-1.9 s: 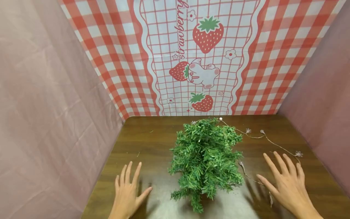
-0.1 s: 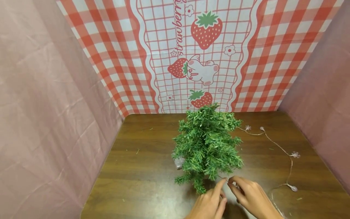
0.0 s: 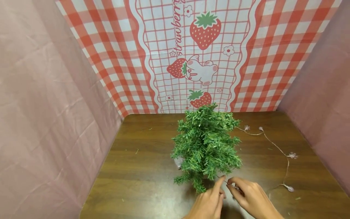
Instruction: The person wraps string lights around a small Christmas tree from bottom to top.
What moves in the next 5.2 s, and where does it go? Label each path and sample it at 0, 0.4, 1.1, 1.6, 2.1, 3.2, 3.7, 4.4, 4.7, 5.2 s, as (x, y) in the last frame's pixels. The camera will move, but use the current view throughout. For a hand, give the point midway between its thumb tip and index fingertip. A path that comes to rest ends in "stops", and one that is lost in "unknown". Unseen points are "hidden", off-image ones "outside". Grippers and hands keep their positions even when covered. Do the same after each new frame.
string lights with snowflakes and bulbs: (275, 159) (265, 166) (250, 181) (256, 180) (258, 179) (265, 154) (263, 142) (259, 137) (254, 134) (248, 128)
left hand: (228, 185) (225, 180) (218, 179) (215, 179) (214, 182) (208, 181) (211, 185) (173, 163) (163, 131) (171, 111)
right hand: (231, 185) (232, 185) (263, 185) (268, 177) (293, 181) unknown

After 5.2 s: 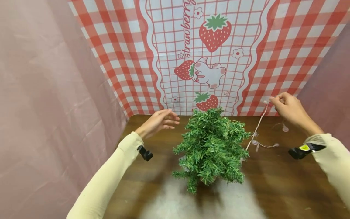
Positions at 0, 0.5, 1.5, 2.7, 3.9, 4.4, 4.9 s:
string lights with snowflakes and bulbs: (255, 133) (242, 115) (207, 102) (203, 90) (202, 86) (196, 92) (191, 100)
left hand: (178, 113) (185, 99) (212, 99) (190, 77) (181, 89) (173, 100) (164, 113)
right hand: (275, 101) (245, 95) (208, 95) (216, 85) (231, 91) (225, 88) (225, 92)

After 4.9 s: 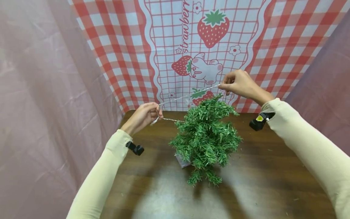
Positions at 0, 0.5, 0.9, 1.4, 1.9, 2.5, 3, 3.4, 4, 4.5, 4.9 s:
small green artificial Christmas tree: (206, 137) (204, 136) (205, 135) (205, 135) (205, 135) (205, 135) (204, 132) (204, 131) (204, 129) (202, 127) (202, 125)
string lights with snowflakes and bulbs: (189, 95) (187, 102) (186, 102) (197, 95) (208, 84) (230, 76) (237, 72) (219, 84) (198, 107) (195, 129) (199, 142)
left hand: (162, 108) (161, 120) (157, 113) (157, 112) (160, 105) (175, 124) (172, 112) (168, 120) (160, 129) (160, 133) (159, 137)
right hand: (223, 88) (221, 85) (222, 83) (239, 84) (266, 73) (273, 60) (278, 54) (258, 70) (226, 99) (224, 128) (225, 143)

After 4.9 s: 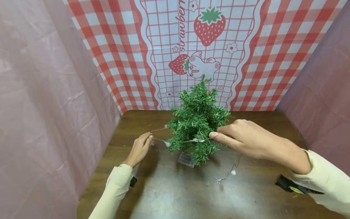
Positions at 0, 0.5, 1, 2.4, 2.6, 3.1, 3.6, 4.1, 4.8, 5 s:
string lights with snowflakes and bulbs: (197, 141) (204, 152) (222, 148) (245, 145) (245, 149) (247, 134) (241, 125) (237, 131) (238, 128) (237, 127)
left hand: (157, 136) (160, 151) (164, 157) (193, 155) (193, 155) (198, 157) (197, 161) (198, 168) (198, 168) (190, 161)
right hand: (222, 140) (235, 148) (263, 144) (300, 120) (296, 117) (299, 98) (281, 95) (293, 91) (282, 90) (276, 87)

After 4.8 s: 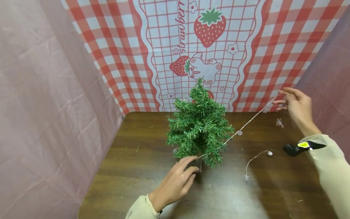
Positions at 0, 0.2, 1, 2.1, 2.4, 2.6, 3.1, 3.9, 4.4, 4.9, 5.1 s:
small green artificial Christmas tree: (200, 125) (200, 126) (199, 126) (199, 126) (199, 126) (198, 125) (197, 125) (194, 124) (194, 123) (192, 120) (191, 120)
string lights with snowflakes and bulbs: (240, 130) (239, 129) (233, 120) (205, 85) (196, 80) (196, 80) (187, 91) (206, 100) (204, 86) (205, 89) (204, 91)
left hand: (199, 171) (191, 165) (171, 111) (188, 73) (199, 82) (194, 83) (182, 92) (170, 102) (160, 98) (155, 107) (154, 110)
right hand: (285, 91) (279, 88) (246, 84) (201, 76) (199, 76) (203, 80) (215, 91) (215, 95) (229, 90) (236, 87) (237, 88)

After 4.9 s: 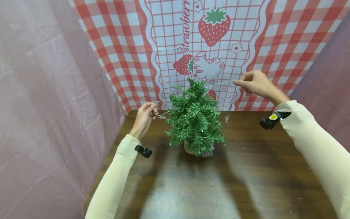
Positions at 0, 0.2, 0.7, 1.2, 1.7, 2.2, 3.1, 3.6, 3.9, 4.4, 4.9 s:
string lights with snowflakes and bulbs: (209, 88) (208, 89) (209, 78) (187, 84) (181, 73) (177, 89) (218, 129) (228, 128) (235, 133) (238, 130) (238, 121)
left hand: (159, 105) (158, 108) (155, 97) (150, 98) (148, 100) (140, 108) (165, 149) (185, 150) (194, 152) (202, 145) (210, 137)
right hand: (240, 86) (241, 87) (233, 68) (221, 66) (214, 60) (217, 66) (264, 116) (284, 113) (292, 118) (302, 116) unknown

